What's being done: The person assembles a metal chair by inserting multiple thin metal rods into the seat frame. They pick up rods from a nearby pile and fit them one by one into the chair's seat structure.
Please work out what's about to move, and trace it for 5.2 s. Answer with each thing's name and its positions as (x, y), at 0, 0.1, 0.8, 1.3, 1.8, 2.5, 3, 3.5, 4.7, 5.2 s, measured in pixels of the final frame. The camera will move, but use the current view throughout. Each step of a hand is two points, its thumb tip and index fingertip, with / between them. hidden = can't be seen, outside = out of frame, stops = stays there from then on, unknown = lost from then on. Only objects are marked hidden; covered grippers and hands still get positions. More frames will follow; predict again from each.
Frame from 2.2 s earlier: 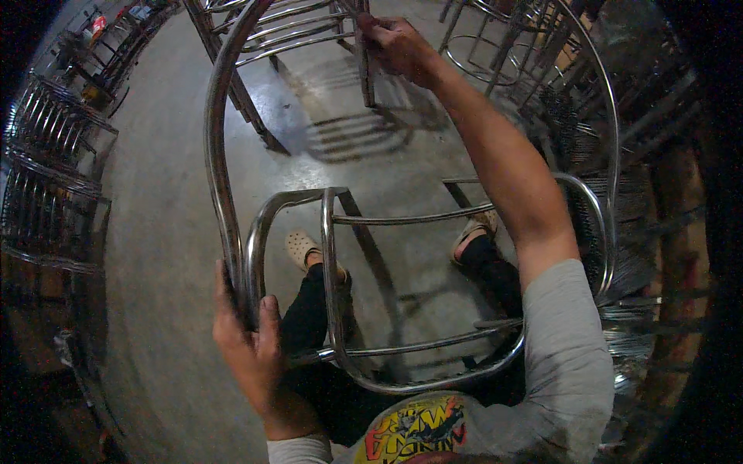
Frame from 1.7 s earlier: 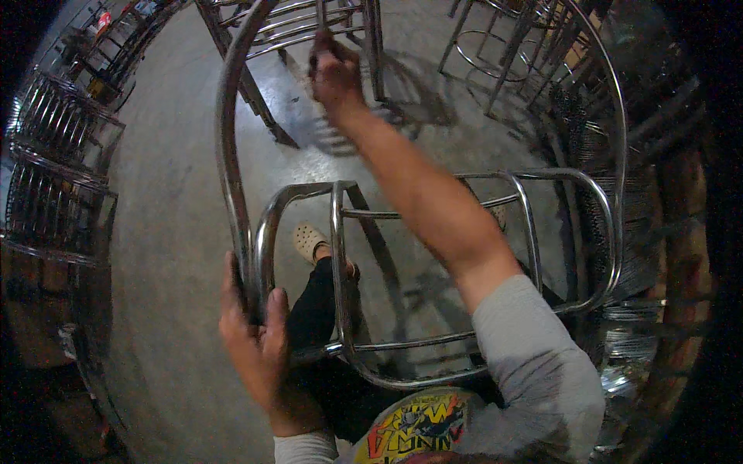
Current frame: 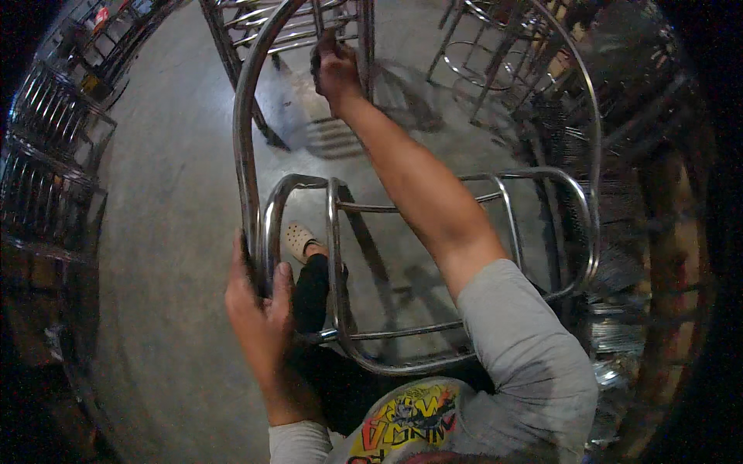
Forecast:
chrome chair frame: (406, 209) (421, 209) (446, 209) (458, 203) (451, 205) (452, 200) (460, 201) (456, 199) stops
short straight metal rod: (318, 23) (328, 75) (515, 64) (513, 54) (509, 49) (511, 41) (528, 50) (505, 43) (485, 23) (501, 31)
left hand: (280, 266)/(241, 236) (277, 259)/(236, 233) (500, 90)/(487, 77) (502, 81)/(492, 70) (498, 79)/(491, 70) (503, 60)/(495, 58) (529, 71)/(524, 88) (501, 64)/(490, 75) (483, 42)/(471, 43) (496, 43)/(482, 56)
right hand: (316, 47)/(311, 60) (335, 89)/(345, 92) (573, 86)/(580, 84) (572, 97)/(582, 95) (570, 99)/(581, 94) (573, 101)/(584, 94) (573, 96)/(582, 95) (571, 97)/(582, 92) stops

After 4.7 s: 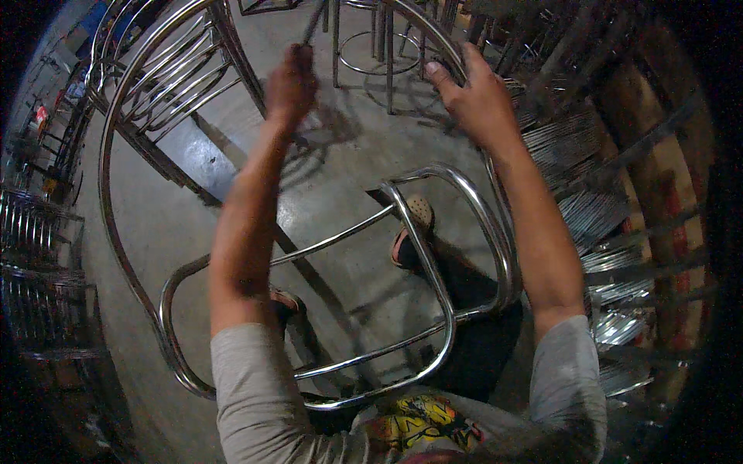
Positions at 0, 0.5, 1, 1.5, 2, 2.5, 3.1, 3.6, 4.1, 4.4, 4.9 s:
chrome chair frame: (325, 242) (321, 244) (327, 241) (322, 241) (321, 243) (333, 236) (322, 221) (348, 183) (316, 187) (320, 194) (309, 176)
short straight metal rod: (312, 26) (333, 25) (346, 24) (314, 31) (300, 24) (324, 17) (117, 311) (312, 382) hidden hidden hidden
left hand: (315, 50)/(308, 56) (328, 43)/(327, 63) (352, 40)/(366, 62) (316, 58)/(320, 81) (297, 46)/(302, 69) (334, 35)/(348, 56) (176, 342)/(174, 325) (318, 390)/(317, 392) (164, 339)/(172, 311) (168, 287)/(183, 286) (161, 285)/(166, 277)
right hand: (430, 67)/(460, 48) (429, 66)/(462, 44) (425, 64)/(459, 44) (426, 64)/(461, 43) (426, 67)/(456, 46) (426, 63)/(459, 43) (484, 161)/(493, 143) (536, 203)/(514, 204) (496, 182)/(494, 175) (496, 185)/(499, 176) (501, 167)/(490, 165)

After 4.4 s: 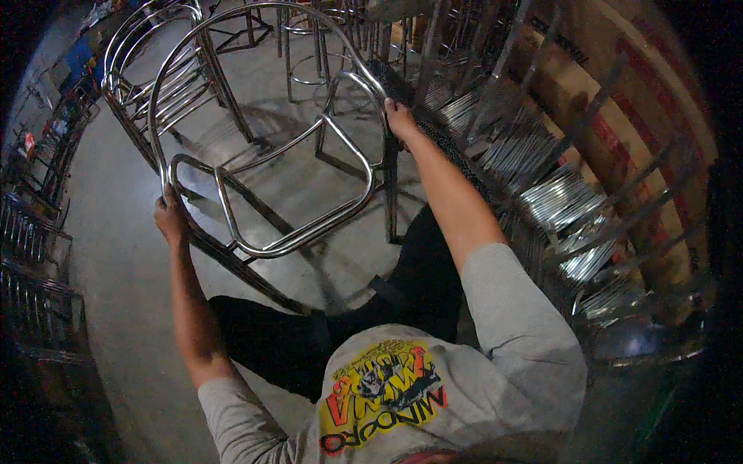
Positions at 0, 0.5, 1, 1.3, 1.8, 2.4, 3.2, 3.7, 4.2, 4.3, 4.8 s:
chrome chair frame: (279, 151) (271, 153) (271, 173) (266, 171) (278, 145) (278, 145) (276, 148) (276, 147) (270, 149) (270, 148) (264, 151)
long bent thin metal rod: hidden hidden hidden (415, 70) (374, 121) (273, 185) (284, 138) (285, 141) (272, 146) (270, 148) (284, 175)
left hand: (168, 184)/(176, 198) (158, 202)/(160, 208) (144, 228)/(146, 230) (144, 238)/(148, 238) (264, 137)/(252, 128) (264, 154)/(267, 161) (316, 194)/(307, 202) (312, 199)/(305, 207) (310, 222)/(301, 223) (306, 223)/(298, 223) (302, 227)/(295, 226)
right hand: (384, 96)/(394, 101) (394, 97)/(393, 105) (406, 101)/(410, 96) (425, 39)/(426, 42) (548, 97)/(530, 97) (393, 251)/(390, 259) (333, 186)/(332, 191) (327, 189)/(330, 196) (304, 197)/(311, 202) (301, 198)/(310, 202) (306, 205)/(313, 211)

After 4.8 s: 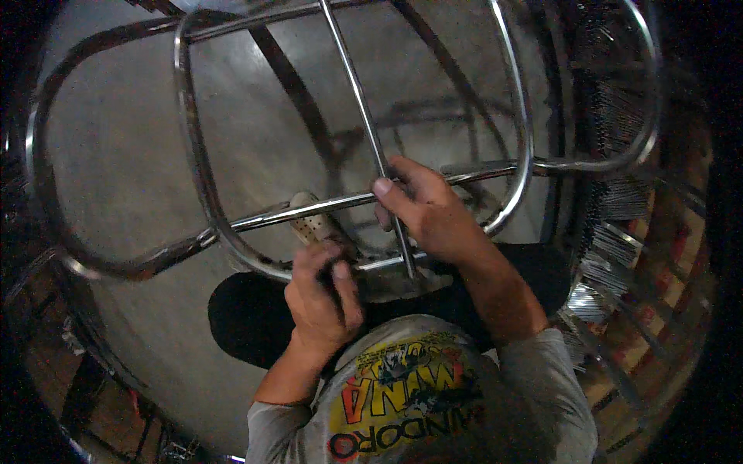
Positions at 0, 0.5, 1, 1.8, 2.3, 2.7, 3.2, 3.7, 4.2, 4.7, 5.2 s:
chrome chair frame: (319, 9) (346, 62) (336, 45) (328, 6) (333, 3) (334, 3) (332, 100) (331, 99) (330, 2) (335, 3) (347, 6)
long bent thin metal rod: (348, 70) (351, 83) (346, 67) (334, 12) (333, 1) (367, 105) (367, 105) (367, 105) (367, 105) outside outside
left hand: (352, 261)/(338, 248) (399, 288)/(359, 267) (393, 278)/(361, 260) (395, 256)/(357, 241) (396, 255)/(359, 238) (342, 284)/(299, 256) (216, 370)/(202, 327) (331, 293)/(318, 268) (356, 276)/(322, 255) (356, 255)/(316, 242) (303, 65)/(283, 61)
right hand: (373, 182)/(378, 185) (365, 186)/(373, 195) (361, 168)/(379, 167) (357, 128)/(376, 129) (359, 134)/(380, 128) (436, 224)/(442, 204) (447, 252)/(442, 230) (443, 257)/(438, 231) (379, 200)/(398, 171) (348, 115)/(367, 102) (382, 172)/(399, 164)

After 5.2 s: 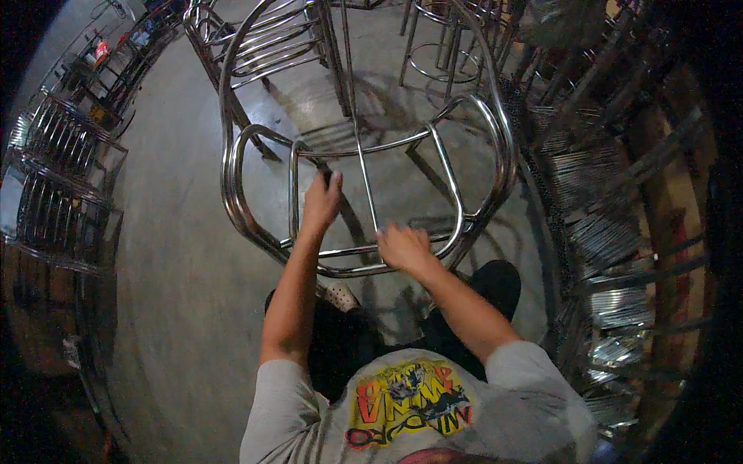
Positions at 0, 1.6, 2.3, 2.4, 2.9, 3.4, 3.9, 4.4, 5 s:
chrome chair frame: (362, 151) (352, 161) (351, 152) (352, 149) (346, 143) (347, 144) (348, 144) (344, 150) (340, 154)
long bent thin metal rod: (359, 145) (341, 158) (351, 150) (351, 150) (350, 139) (345, 146) (345, 145) (348, 143) (342, 143)
left hand: (342, 174)/(333, 176) (339, 100)/(340, 114) (341, 147)/(336, 145) (342, 156)/(337, 152) (358, 172)/(369, 183) (357, 173)/(365, 188) (357, 174)/(364, 186) (356, 247)/(347, 237) (357, 261)/(345, 250)
right hand: (383, 234)/(395, 235) (380, 268)/(394, 242) (380, 251)/(392, 238) (380, 250)/(391, 238) (365, 241)/(380, 235) (369, 242)/(380, 239) (368, 241)/(379, 238) (516, 151)/(516, 156) (529, 100)/(537, 94)

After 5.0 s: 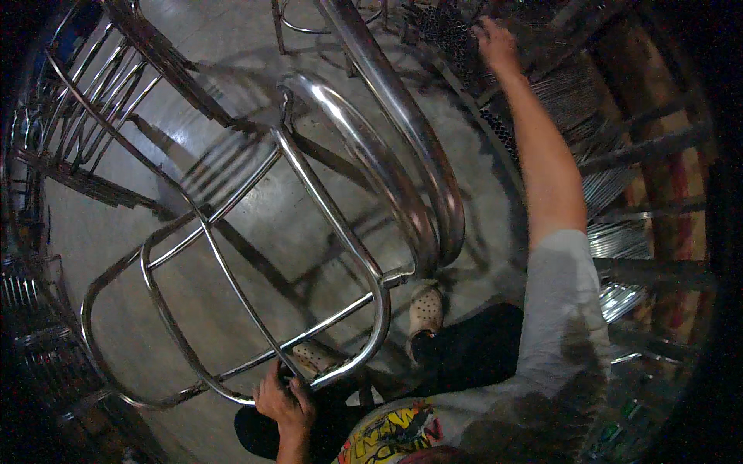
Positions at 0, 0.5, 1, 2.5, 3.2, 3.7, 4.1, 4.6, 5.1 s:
chrome chair frame: (218, 213) (215, 210) (209, 219) (209, 219) (192, 273) (192, 270) (195, 268) (194, 273) (191, 264)
long bent thin metal rod: (203, 220) (191, 248) (177, 290) (206, 208) (197, 253) (202, 245) (207, 246) (211, 252) (200, 248)
long bent thin metal rod: hidden (545, 142) (230, 409) (244, 191) (237, 196) (220, 209) (222, 225) (223, 226) (219, 221)
left hand: (295, 375)/(276, 358) (291, 359)/(263, 342) (155, 310)/(181, 299) (281, 264)/(254, 244) (294, 333)/(291, 331) (294, 329)/(289, 327) (294, 327)/(289, 327) (297, 327)/(294, 326) (288, 322)/(288, 323)

